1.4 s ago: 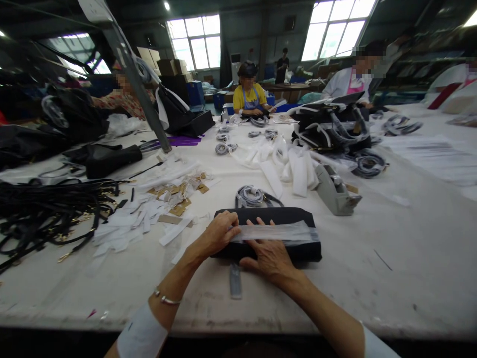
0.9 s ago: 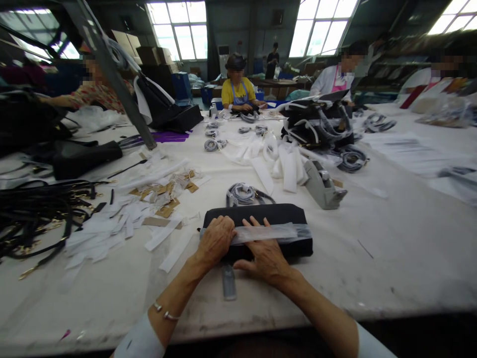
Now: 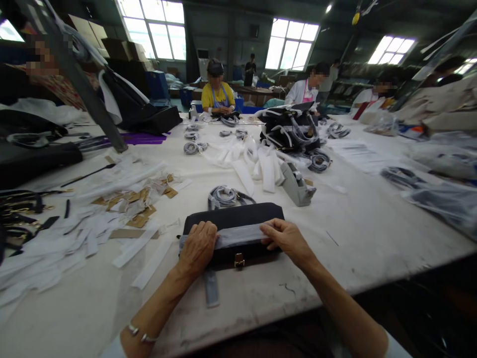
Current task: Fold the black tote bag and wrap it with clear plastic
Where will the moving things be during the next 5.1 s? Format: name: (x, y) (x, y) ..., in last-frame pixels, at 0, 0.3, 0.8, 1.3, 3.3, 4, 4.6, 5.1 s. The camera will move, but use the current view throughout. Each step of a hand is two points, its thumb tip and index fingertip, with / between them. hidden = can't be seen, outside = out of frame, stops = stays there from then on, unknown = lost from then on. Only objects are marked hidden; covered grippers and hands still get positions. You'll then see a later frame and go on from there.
left hand: (215, 232)/(214, 236) (215, 231)/(214, 236) (215, 231)/(214, 236) (216, 232)/(216, 230) (262, 251)/(266, 233) (263, 256)/(266, 235) stops
right hand: (260, 226)/(264, 232) (258, 225)/(265, 232) (264, 220)/(267, 229) (265, 226)/(267, 232) (305, 174)/(304, 177) (313, 200)/(316, 207) (263, 228)/(266, 218) (310, 199)/(312, 194)

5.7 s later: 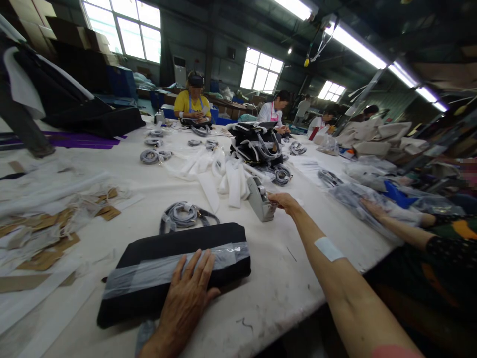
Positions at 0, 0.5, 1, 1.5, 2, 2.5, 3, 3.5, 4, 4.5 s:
black tote bag: (177, 271) (178, 271) (178, 270) (184, 265) (185, 264) (186, 265) (192, 265) (192, 271) (193, 271) (194, 286)
clear plastic wrap strip: (177, 270) (177, 269) (178, 269) (184, 265) (183, 266) (183, 267) (186, 262) (184, 271) (185, 269) (194, 305)
left hand: (218, 282)/(216, 257) (217, 283)/(216, 259) (219, 282)/(216, 260) (219, 288)/(216, 259) (220, 289)/(216, 259) (219, 291)/(217, 260) (163, 271)/(162, 252) (145, 276)/(149, 259) (127, 270)/(133, 254) (84, 292)/(113, 268)
right hand: (269, 193)/(269, 195) (271, 193)/(273, 194) (278, 207)/(277, 209) (251, 248)/(253, 240) (235, 258)/(240, 244) (211, 234)/(213, 218) (199, 242)/(202, 227) (197, 248)/(199, 230) (192, 254)/(193, 237) (251, 234)/(249, 231)

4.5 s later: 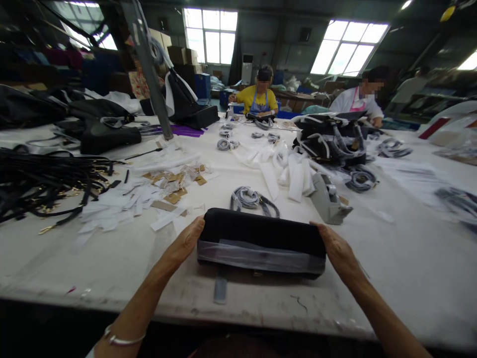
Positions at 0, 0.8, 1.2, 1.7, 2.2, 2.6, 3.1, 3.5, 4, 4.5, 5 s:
black tote bag: (261, 245) (258, 236) (265, 175) (256, 255) (253, 255) (251, 238) (250, 222) (253, 213) (255, 224) (255, 235) (245, 249)
clear plastic wrap strip: (261, 258) (258, 241) (263, 176) hidden hidden hidden hidden hidden hidden hidden hidden
white foam strip: (296, 181) (296, 181) (296, 181) (296, 181) (296, 181) (296, 181) (296, 181) (297, 181) (293, 203) (325, 220) (343, 226)
left hand: (203, 216)/(210, 211) (217, 230)/(215, 227) (224, 169)/(222, 164) (197, 250)/(213, 245) (221, 239)/(222, 242) (302, 210)/(303, 216) (290, 200)/(291, 207) (290, 202)/(290, 206) (293, 205)/(294, 204) (305, 221)/(306, 219) (296, 229)/(300, 227)
right hand: (318, 223)/(312, 222) (305, 247)/(298, 239) (301, 191)/(301, 182) (324, 273)/(304, 262) (267, 279)/(260, 248) (263, 270)/(258, 247) (297, 194)/(300, 191) (300, 192)/(303, 182) (308, 202)/(300, 200) (326, 215)/(322, 217) (346, 223)/(342, 226)

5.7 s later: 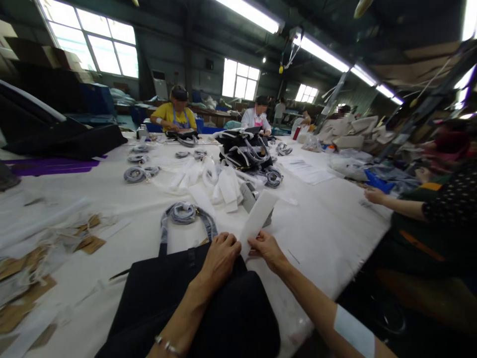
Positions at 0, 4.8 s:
black tote bag: (190, 303) (201, 256)
left hand: (236, 249)/(239, 250) (223, 232)/(224, 237)

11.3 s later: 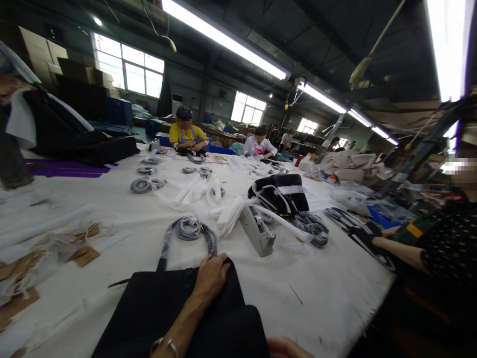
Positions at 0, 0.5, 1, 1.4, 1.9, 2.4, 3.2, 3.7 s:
black tote bag: (183, 316) (184, 319) (181, 349) outside outside (186, 324) (204, 289) (212, 287)

